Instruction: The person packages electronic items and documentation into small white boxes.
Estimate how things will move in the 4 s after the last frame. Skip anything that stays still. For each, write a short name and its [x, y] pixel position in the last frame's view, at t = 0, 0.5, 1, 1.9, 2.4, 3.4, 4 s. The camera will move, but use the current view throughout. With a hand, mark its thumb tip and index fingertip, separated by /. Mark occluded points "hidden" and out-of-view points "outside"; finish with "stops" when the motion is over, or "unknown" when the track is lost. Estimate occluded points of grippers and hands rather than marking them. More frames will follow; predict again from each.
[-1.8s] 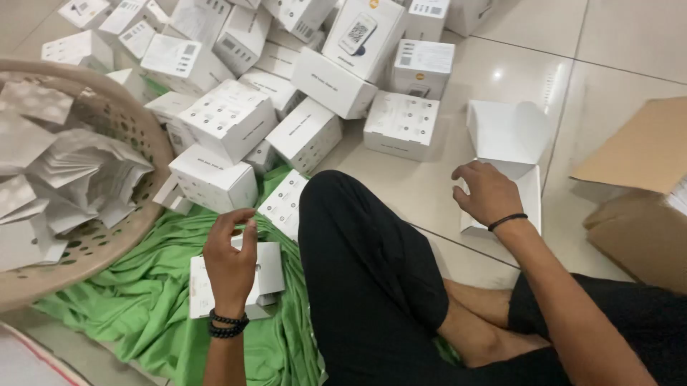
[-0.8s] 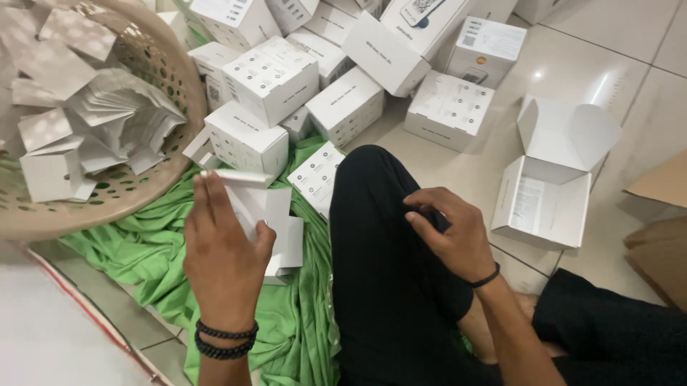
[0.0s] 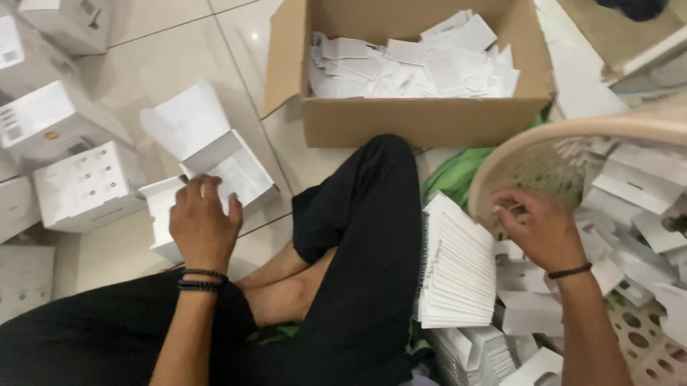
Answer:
folded white cardboard tray: [166, 214] [195, 223] [195, 223] [164, 214] [139, 215] [197, 173] [215, 188]
slotted white cardboard insert: [451, 211] [445, 218] [464, 220] [210, 170] [202, 178] hidden hidden
left hand: [231, 198]/[215, 182] [391, 228]/[384, 209] [388, 228]/[383, 211] [201, 243]/[142, 228] [157, 235]/[120, 208] [205, 201]/[177, 159] [229, 220]/[199, 172]
right hand: [501, 207]/[501, 192] [453, 231]/[451, 226] [475, 237]/[479, 234] [230, 188]/[228, 185] [186, 181]/[188, 154] [246, 164]/[237, 135] [260, 195]/[254, 149]

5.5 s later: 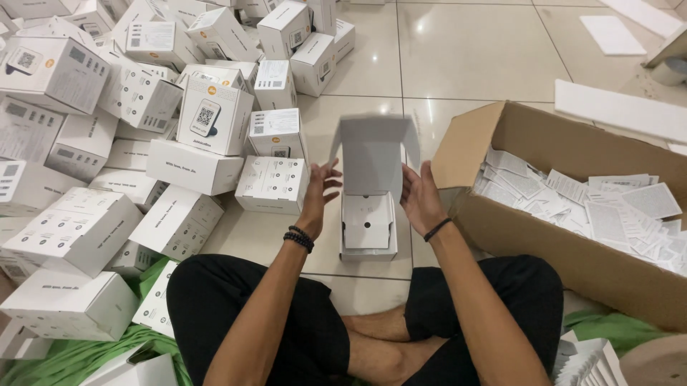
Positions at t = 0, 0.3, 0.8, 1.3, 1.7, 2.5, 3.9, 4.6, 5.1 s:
white product box: [369, 214] [368, 223] [358, 227] [391, 4] stops
white product box: [272, 183] [272, 183] [272, 183] [271, 182] [327, 203] [367, 232] [388, 206] stops
leaflet with QR code: hidden hidden hidden hidden hidden hidden [506, 161] [511, 116] [434, 209]
left hand: [313, 167]/[336, 162] [326, 184]/[345, 187] [356, 237]/[342, 206] [302, 190]/[275, 168] [340, 239]/[333, 213] [346, 241]/[339, 213] [360, 229]/[339, 200] [378, 211]/[366, 186] [367, 208]/[375, 208]
right hand: [429, 160]/[395, 164] [416, 184]/[391, 181] [388, 246]/[384, 218] [350, 216]/[361, 188] [356, 200]/[365, 191] [394, 227]/[393, 217] [508, 183]/[518, 159] [531, 125]/[527, 122] [443, 218]/[436, 215]

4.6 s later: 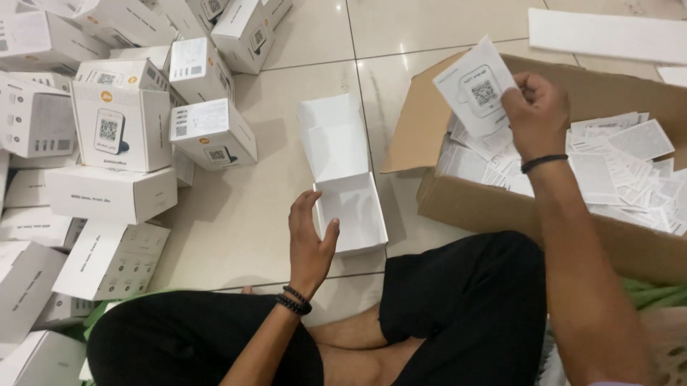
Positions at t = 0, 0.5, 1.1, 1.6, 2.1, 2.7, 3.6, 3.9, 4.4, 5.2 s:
leaflet with QR code: [480, 88] [403, 207] [353, 225] [365, 211] [375, 217] [356, 227] [253, 233] [329, 262] hidden hidden
leaflet with round logo: hidden [343, 218] hidden hidden hidden [320, 226] [353, 228] [352, 223] [352, 214] [352, 214]
leaflet with round logo: hidden hidden hidden hidden hidden hidden [225, 207] [318, 207] [336, 210] [567, 150]
left hand: [338, 221]/[320, 193] [326, 218]/[337, 215] [296, 234]/[293, 219] [269, 294]/[267, 273] [354, 229]/[361, 226] [319, 246]/[311, 229] [220, 235]/[229, 236] [305, 237]/[310, 235] [324, 254]/[326, 232] [193, 332]/[177, 308]
right hand: [503, 97]/[499, 93] [414, 217]/[407, 213] [367, 219]/[378, 194] [382, 213]/[382, 196] [395, 234]/[396, 219] [366, 235]/[357, 238] [366, 259]/[362, 246] [357, 256]/[355, 245] [389, 235]/[395, 222] [315, 252]/[313, 232]

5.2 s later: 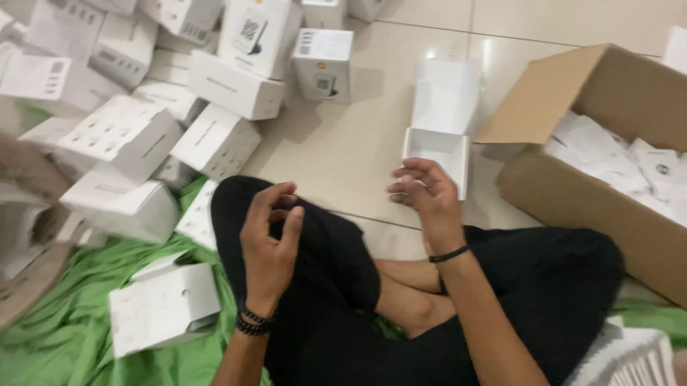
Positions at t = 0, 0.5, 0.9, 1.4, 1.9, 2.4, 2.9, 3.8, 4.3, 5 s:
folded white cardboard tray: [166, 306] [171, 308] [158, 309] [141, 331] [194, 195] [368, 177] [368, 177] [338, 177] [352, 191] [432, 170]
slotted white cardboard insert: hidden hidden hidden hidden hidden [667, 348] [659, 368] [419, 152] [416, 150] hidden
left hand: [299, 208]/[291, 186] [159, 309]/[134, 303] [150, 299]/[136, 293] [161, 269]/[138, 276] [204, 233]/[202, 210] [439, 214]/[445, 179] [647, 332]/[661, 317] [329, 189]/[334, 180] [336, 193]/[341, 186] [417, 160]/[414, 131]
right hand: [405, 179]/[404, 163] [180, 298]/[182, 270] [179, 311]/[190, 281] [274, 278]/[265, 256] [398, 269]/[388, 255] outside [660, 378]/[651, 372] [427, 171]/[424, 174] [416, 177]/[415, 179] [456, 162]/[459, 137]

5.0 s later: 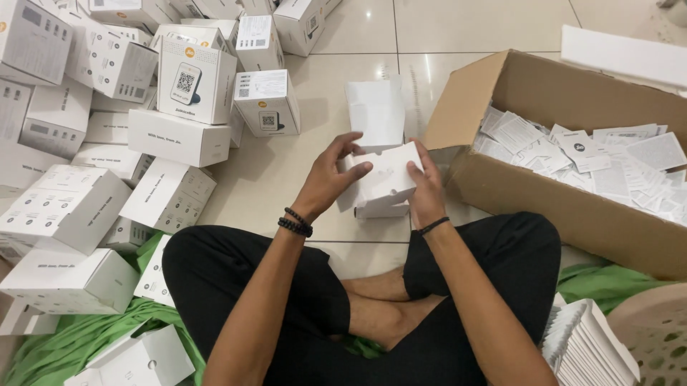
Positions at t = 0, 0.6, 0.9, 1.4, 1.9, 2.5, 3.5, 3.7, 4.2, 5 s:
white product box: [381, 177] [381, 177] [381, 177] [381, 177] [348, 186] [346, 192] stops
folded white cardboard tray: [381, 177] [383, 162] [373, 165] [360, 184] [351, 182] [350, 188] [349, 189] [349, 188] [346, 194] [342, 180]
left hand: [365, 170]/[359, 143] [371, 186]/[351, 134] [357, 188]/[345, 135] [341, 204]/[338, 163] [359, 205]/[357, 168] [358, 207]/[355, 169] [354, 222]/[363, 173] [349, 201]/[364, 167] [347, 212]/[359, 176] [329, 147]/[311, 129]
right hand: [403, 165]/[402, 143] [406, 169]/[412, 142] [393, 184]/[408, 154] [381, 198]/[390, 170] [372, 206]/[380, 182] [375, 210]/[380, 182] [377, 213]/[382, 183] [377, 213]/[384, 184] [374, 219]/[380, 187] [379, 155]/[387, 151]

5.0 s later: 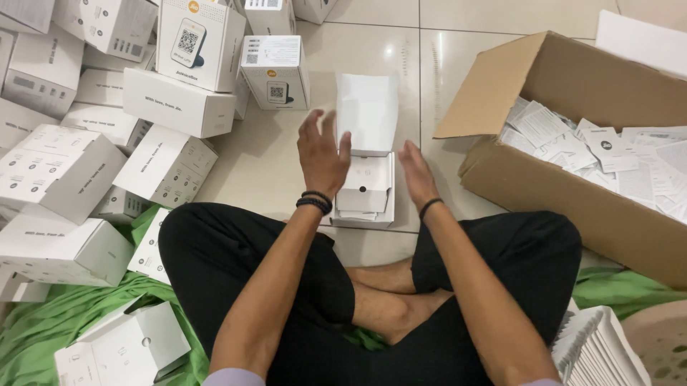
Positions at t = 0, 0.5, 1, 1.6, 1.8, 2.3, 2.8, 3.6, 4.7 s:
white product box: [364, 188] [375, 171] [382, 189] [399, 184] [398, 181] [400, 188] [402, 193] [402, 152] hidden
white product box: [275, 72] [275, 72] [275, 72] [275, 72] [275, 72] [275, 72] [275, 72] [275, 72] [365, 152]
left hand: [349, 135]/[331, 113] [323, 112]/[346, 114] [366, 189]/[343, 158] [347, 157]/[360, 144] [354, 161]/[362, 144] [360, 165]/[376, 146] [365, 168]/[381, 156] [344, 146]/[345, 132] [343, 136]/[328, 137]
right hand: [402, 147]/[409, 142] [449, 109]/[400, 113] [409, 189]/[419, 160] [456, 178]/[437, 155] [452, 177]/[438, 153] [439, 182]/[449, 163] [441, 188]/[434, 166] [388, 201]/[390, 184] [390, 173]/[391, 159]

